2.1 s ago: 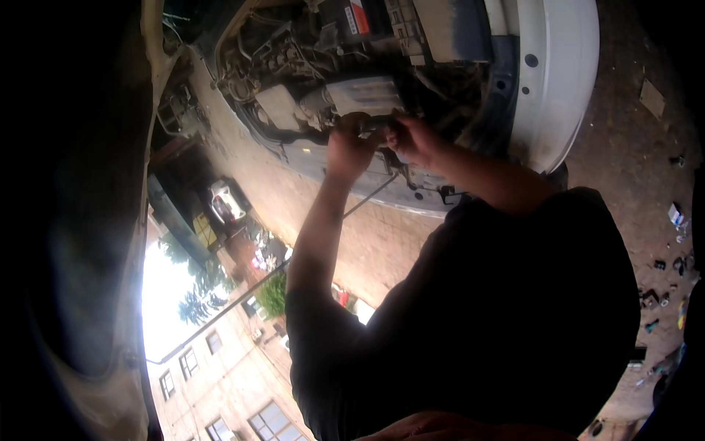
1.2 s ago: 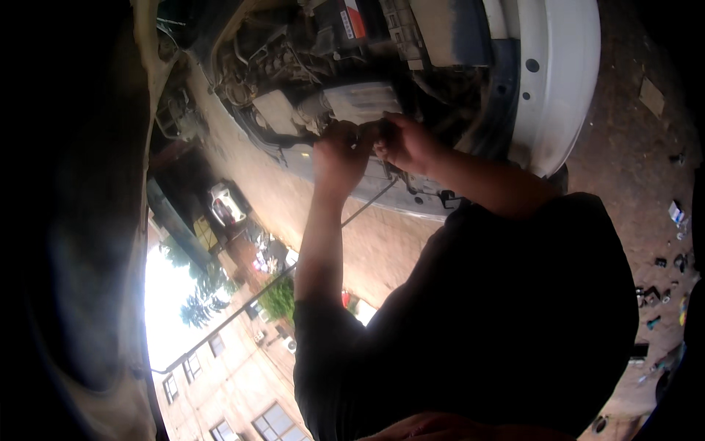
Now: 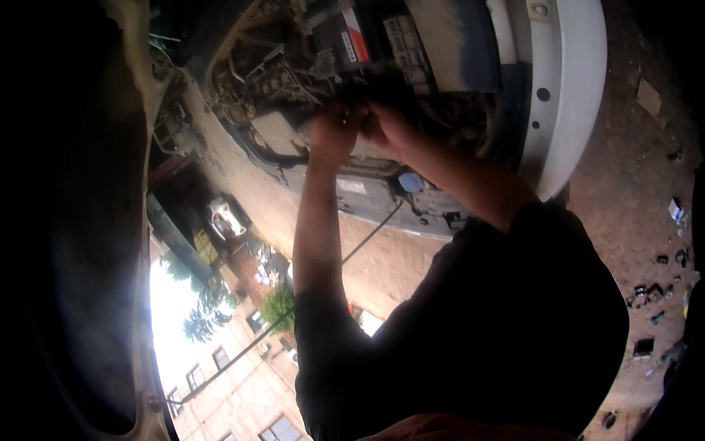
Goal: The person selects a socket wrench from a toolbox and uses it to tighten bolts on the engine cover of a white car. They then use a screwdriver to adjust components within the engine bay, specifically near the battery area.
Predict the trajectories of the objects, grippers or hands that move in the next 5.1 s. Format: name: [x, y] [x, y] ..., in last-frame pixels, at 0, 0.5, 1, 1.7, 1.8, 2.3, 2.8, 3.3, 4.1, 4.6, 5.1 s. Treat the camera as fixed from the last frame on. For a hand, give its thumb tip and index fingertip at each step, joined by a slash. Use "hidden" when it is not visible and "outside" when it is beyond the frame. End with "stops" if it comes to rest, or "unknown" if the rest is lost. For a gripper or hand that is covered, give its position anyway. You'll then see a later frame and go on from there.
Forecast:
right hand: [369, 98]/[356, 104] [362, 103]/[355, 107] [369, 88]/[360, 94] [365, 94]/[359, 98] [364, 94]/[356, 100] [366, 91]/[359, 95] [368, 87]/[359, 89] [363, 93]/[356, 96] [366, 87]/[357, 95] [368, 92]/[362, 100] [365, 84]/[358, 89]

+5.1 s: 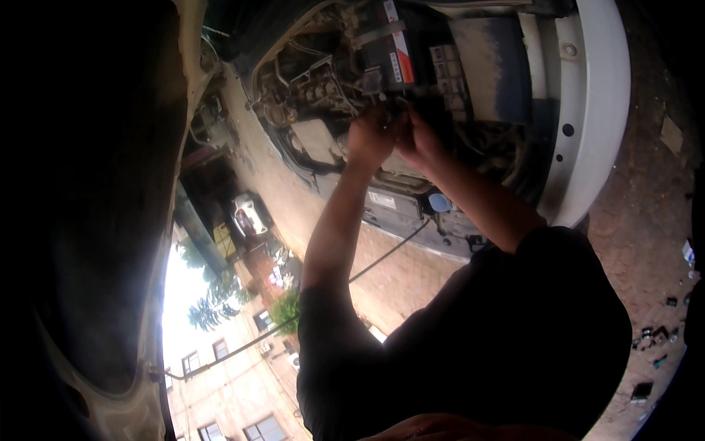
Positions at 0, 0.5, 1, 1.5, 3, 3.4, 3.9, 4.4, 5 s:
ratchet socket wrench with teal handle: [390, 120] [385, 123] [387, 126] [381, 124] [366, 124] [368, 127] [366, 125] [366, 123] [361, 122]
left hand: [405, 117]/[387, 113] [400, 120]/[386, 119] [403, 119]/[386, 113] [399, 116]/[385, 114] [381, 122]/[373, 119] [379, 126]/[372, 124] [384, 119]/[371, 123] [381, 117]/[369, 127] [376, 114]/[362, 124]
right hand: [408, 103]/[401, 106] [408, 104]/[400, 110] [408, 106]/[399, 111] [395, 143]/[400, 141] [392, 162]/[396, 162] [392, 163]/[396, 160] [391, 174]/[395, 172] [391, 179]/[397, 178] [394, 185]/[398, 181]

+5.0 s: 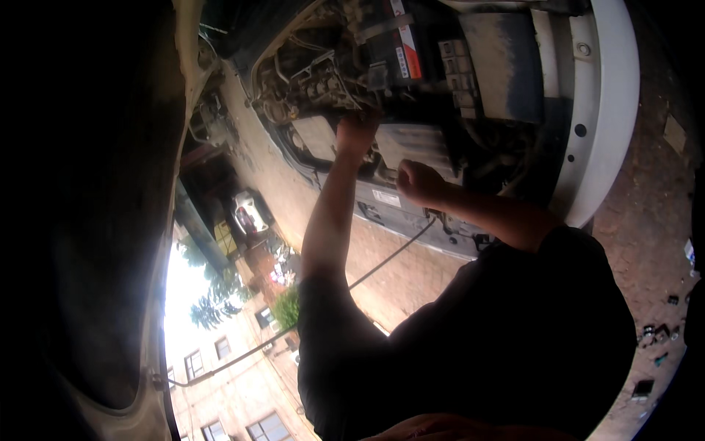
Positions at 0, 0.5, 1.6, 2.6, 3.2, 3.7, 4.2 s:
ratchet socket wrench with teal handle: [366, 119] [366, 119] [366, 119] [366, 118] [362, 121] [339, 124] [333, 130]
left hand: [382, 111]/[367, 121] [381, 114]/[367, 117] [378, 111]/[365, 117] [383, 113]/[371, 121] [368, 112]/[365, 119] [341, 113]/[337, 130] [340, 123]/[335, 140]
right hand: [400, 183]/[405, 179] [402, 186]/[406, 181] [403, 187]/[409, 183] [405, 187]/[409, 183] [405, 188]/[410, 184] [404, 191]/[409, 187] [402, 201]/[408, 195]

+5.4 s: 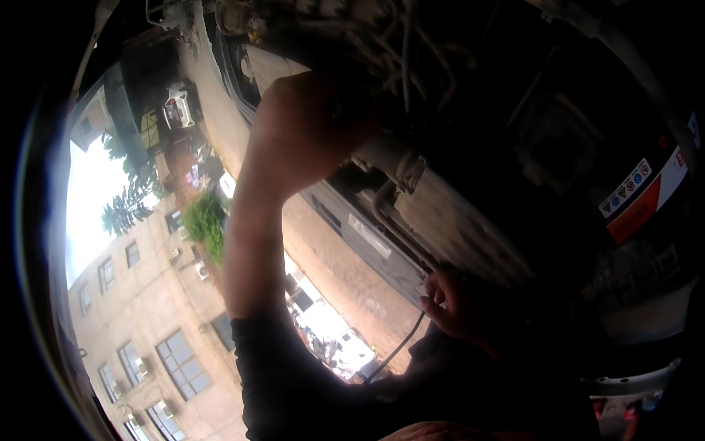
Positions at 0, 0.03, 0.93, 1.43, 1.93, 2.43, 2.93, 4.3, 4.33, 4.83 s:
ratchet socket wrench with teal handle: [342, 115] [340, 114] [373, 71] [374, 73] [374, 104] [373, 139] [365, 133] [378, 112] [380, 111] [375, 122]
left hand: [371, 110]/[360, 102] [370, 110]/[359, 103] [392, 83]/[369, 73] [400, 87]/[378, 82] [405, 132]/[386, 122] [402, 145]/[400, 112] [404, 138]/[392, 115] [406, 116]/[387, 101] [411, 114]/[392, 98] [385, 118]/[373, 105]

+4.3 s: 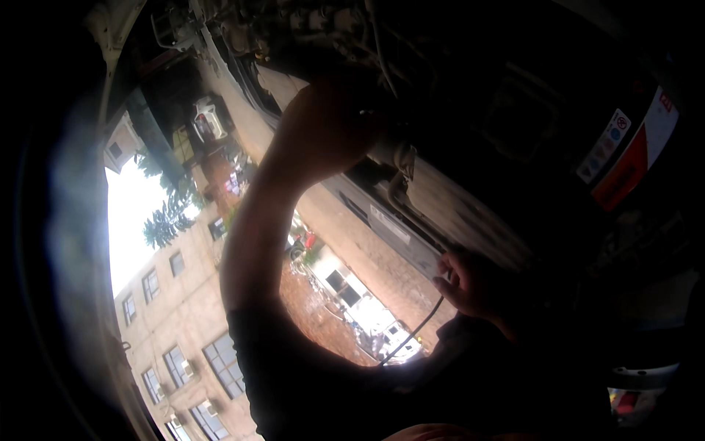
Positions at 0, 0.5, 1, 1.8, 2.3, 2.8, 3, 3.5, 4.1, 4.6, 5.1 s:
ratchet socket wrench with teal handle: [365, 112] [360, 123] [356, 134] [350, 134] [362, 131] [359, 132] [358, 133] hidden hidden [351, 119] [353, 124]
left hand: [392, 110]/[374, 98] [371, 118]/[361, 107] [388, 122]/[374, 103] [384, 123]/[371, 105] [389, 120]/[376, 94] [376, 122]/[363, 103] [385, 120]/[372, 101] [387, 116]/[373, 99] [375, 118]/[363, 112] [386, 106]/[371, 92] [365, 123]/[356, 111]

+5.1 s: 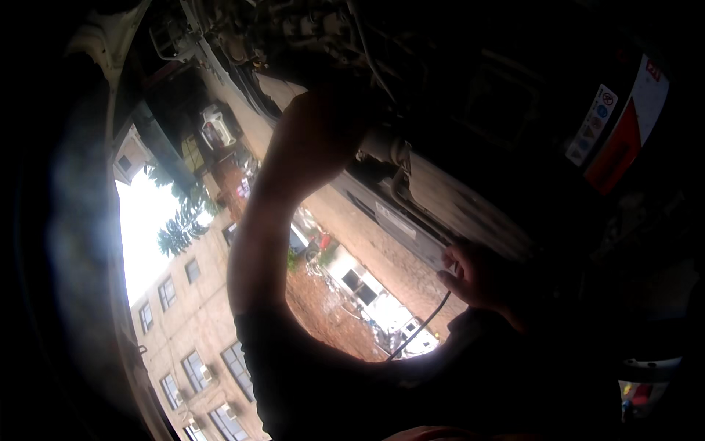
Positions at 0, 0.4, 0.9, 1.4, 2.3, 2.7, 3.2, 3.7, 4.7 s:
ratchet socket wrench with teal handle: [356, 116] [358, 119] hidden hidden [344, 96] [351, 122] hidden hidden [450, 296]
left hand: [368, 115]/[360, 104] [385, 106]/[379, 92] [366, 106]/[359, 96] [386, 107]/[380, 86] [374, 94]/[365, 74] [379, 113]/[372, 85] [379, 93]/[366, 84] [369, 269]/[333, 232] [444, 292]/[448, 299]
right hand: [441, 279]/[447, 261] [441, 271]/[449, 255] [440, 279]/[446, 262] [440, 272]/[447, 256] [440, 274]/[447, 259] [441, 274]/[448, 259] [438, 270]/[448, 255] [417, 310]/[427, 287] [466, 315]/[468, 313]

